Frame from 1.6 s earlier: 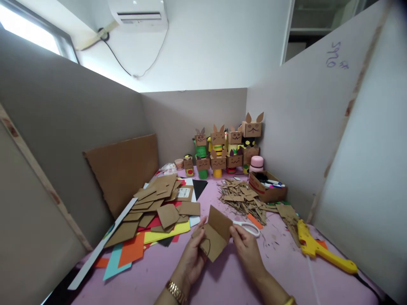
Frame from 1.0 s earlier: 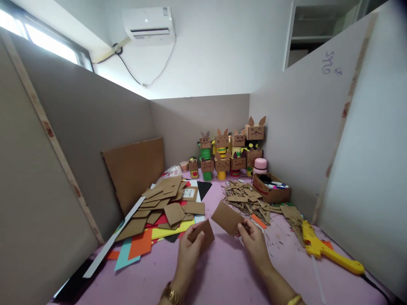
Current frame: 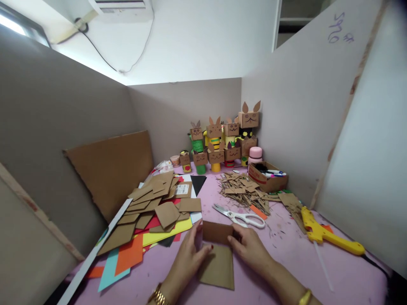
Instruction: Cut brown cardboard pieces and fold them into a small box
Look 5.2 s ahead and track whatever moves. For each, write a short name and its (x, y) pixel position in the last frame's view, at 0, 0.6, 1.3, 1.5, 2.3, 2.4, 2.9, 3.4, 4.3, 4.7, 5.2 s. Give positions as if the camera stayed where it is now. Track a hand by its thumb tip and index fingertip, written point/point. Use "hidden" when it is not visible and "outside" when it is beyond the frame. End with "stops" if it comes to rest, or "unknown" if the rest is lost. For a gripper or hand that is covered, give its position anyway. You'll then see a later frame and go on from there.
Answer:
cardboard piece with a curved pen line: (218, 266) (197, 235) (194, 241) (196, 238) (201, 275) (198, 276) (192, 272) (212, 267) (184, 278) (168, 285) (194, 297)
cardboard piece with a dashed pen outline: (218, 232) (224, 231) (224, 228) (220, 233) (237, 248) (237, 251) (226, 255) (222, 261) (259, 261) (276, 261) (255, 292)
left hand: (210, 247)/(205, 223) (198, 244)/(191, 252) (190, 245)/(187, 227) (193, 243)/(191, 226) (204, 272)/(200, 244) (206, 273)/(200, 243) outside/(193, 239) (227, 283)/(206, 235) (184, 252)/(182, 253) (186, 247)/(194, 255) (201, 251)/(203, 254)
right hand: (232, 236)/(231, 241) (236, 241)/(238, 245) (234, 238)/(224, 237) (228, 240)/(224, 247) (244, 269)/(231, 226) (243, 274)/(230, 226) (238, 277)/(222, 229) (223, 285)/(209, 248) (247, 237)/(248, 242) (254, 225)/(247, 248) (233, 237)/(240, 258)

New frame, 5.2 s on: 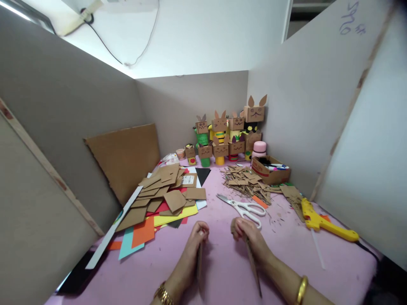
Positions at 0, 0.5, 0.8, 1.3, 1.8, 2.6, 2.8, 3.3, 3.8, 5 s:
cardboard piece with a curved pen line: (200, 265) (214, 271) (215, 274) (218, 250) (222, 252) (212, 246) (204, 237) (189, 223) (192, 223) (186, 220)
cardboard piece with a dashed pen outline: (252, 263) (231, 273) (235, 274) (234, 247) (227, 251) (232, 245) (229, 234) (217, 207) (214, 202) (207, 217)
left hand: (206, 230)/(208, 233) outside/(213, 238) outside/(216, 242) (219, 278)/(203, 223) (231, 292)/(222, 224) (218, 275)/(208, 220) (215, 255)/(194, 214) (193, 225)/(177, 209) (195, 228)/(181, 209) (189, 224)/(177, 208)
right hand: (235, 218)/(240, 237) outside/(225, 241) outside/(229, 246) (237, 284)/(228, 222) (231, 283)/(219, 223) (236, 275)/(226, 222) (227, 262)/(227, 215) (223, 201)/(208, 205) (215, 211)/(210, 200) (209, 202)/(198, 197)

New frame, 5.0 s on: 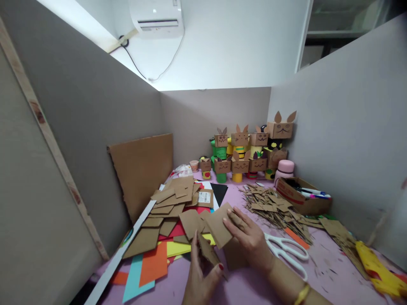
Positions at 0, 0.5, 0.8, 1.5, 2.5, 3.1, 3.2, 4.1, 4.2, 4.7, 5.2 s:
cardboard piece with a curved pen line: (209, 252) (211, 251) (215, 254) (247, 301) outside outside outside outside outside outside outside
cardboard piece with a dashed pen outline: (235, 255) (235, 255) (234, 251) (278, 294) (283, 303) (284, 301) (286, 301) (286, 303) (284, 300) (268, 273) (271, 274)
plain cardboard rectangle: (219, 225) (224, 211) (218, 217) stops
left hand: (216, 261)/(196, 231) (220, 261)/(196, 232) (219, 269)/(206, 232) outside/(245, 262) outside/(243, 266) outside/(238, 267) outside/(238, 266) outside/(244, 268) outside/(249, 274) outside (248, 303)/outside
right hand: (235, 229)/(221, 221) (242, 227)/(228, 211) (233, 280)/(225, 228) outside/(259, 255) outside/(263, 261) outside/(259, 260) outside/(260, 259) outside/(262, 259) outside/(261, 259) (262, 282)/(252, 279) (271, 287)/(253, 259)

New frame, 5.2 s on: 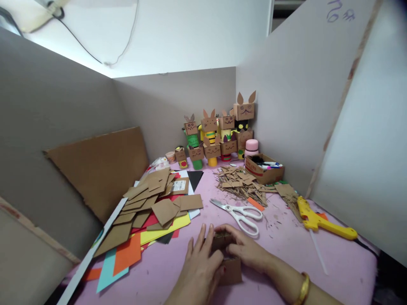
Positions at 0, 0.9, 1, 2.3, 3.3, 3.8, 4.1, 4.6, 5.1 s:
cardboard piece with a curved pen line: (231, 272) (230, 269) (232, 269) (237, 276) stops
cardboard square with rounded corners: (165, 211) (165, 211) (165, 211) (165, 211) (162, 219) (211, 215) (248, 236) (245, 248) (239, 249)
left hand: (212, 267)/(218, 267) (213, 263)/(219, 267) (218, 265)/(221, 267) (221, 267)/(217, 236) unknown
right hand: (226, 251)/(214, 233) (225, 228)/(212, 232) (226, 227)/(212, 233) (232, 221)/(218, 227) (158, 233)/(157, 223) (218, 209)/(211, 208) (258, 232)/(255, 223) (245, 258)/(247, 234) (248, 264)/(240, 260)

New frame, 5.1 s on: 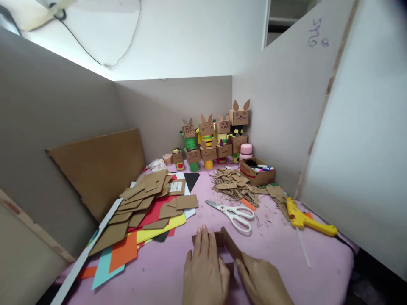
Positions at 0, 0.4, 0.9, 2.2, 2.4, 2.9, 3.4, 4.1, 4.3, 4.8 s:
cardboard piece with a curved pen line: (229, 269) (230, 267) (230, 270) (226, 266) (225, 266) (224, 266) (221, 269) (218, 272) (218, 273) (220, 277)
left hand: (214, 260)/(212, 233) (212, 259)/(211, 232) (215, 259)/(212, 233) (225, 264)/(218, 231) (226, 264)/(218, 231) (227, 259)/(218, 230) (218, 254)/(215, 232) (201, 258)/(189, 234) (201, 261)/(191, 236) (208, 271)/(191, 238)
right hand: (240, 260)/(232, 258) (240, 292)/(227, 246) (215, 284)/(227, 225) (216, 291)/(226, 224) (223, 291)/(227, 224) (211, 278)/(223, 225) (213, 263)/(222, 227) (226, 248)/(229, 227) (223, 252)/(227, 226) (225, 260)/(222, 232)

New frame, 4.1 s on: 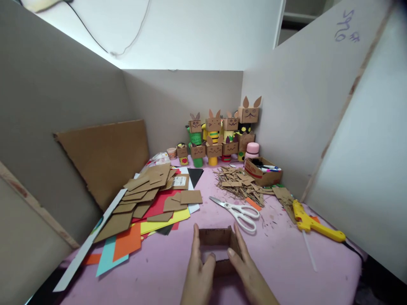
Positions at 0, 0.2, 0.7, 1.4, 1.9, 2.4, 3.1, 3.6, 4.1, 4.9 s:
cardboard piece with a curved pen line: (223, 268) (223, 268) (224, 272) (219, 280) (218, 280) (218, 283) (217, 282) (216, 281) (220, 275) (228, 271)
cardboard square with rounded corners: (235, 244) (236, 244) (234, 247) (235, 249) (235, 248) (236, 250) (235, 251) (234, 248) (233, 249) (239, 253)
small plain cardboard panel: (172, 205) (172, 205) (172, 205) hidden hidden (143, 214) (169, 238) (188, 255) (198, 257) (198, 254)
left hand: (206, 252)/(194, 228) (206, 255)/(195, 230) (213, 266)/(196, 232) (178, 198)/(174, 192) (174, 209)/(170, 202) (170, 210)/(166, 203) (162, 245)/(160, 253) (189, 262)/(186, 247) (207, 269)/(192, 236) (218, 268)/(195, 231)
right hand: (232, 245)/(234, 224) (229, 248)/(232, 222) (229, 256)/(226, 228) (231, 256)/(225, 231) (231, 256)/(226, 234) (232, 255)/(225, 233) (231, 256)/(225, 232) (230, 256)/(225, 231) (228, 256)/(225, 230) (238, 301)/(226, 227)

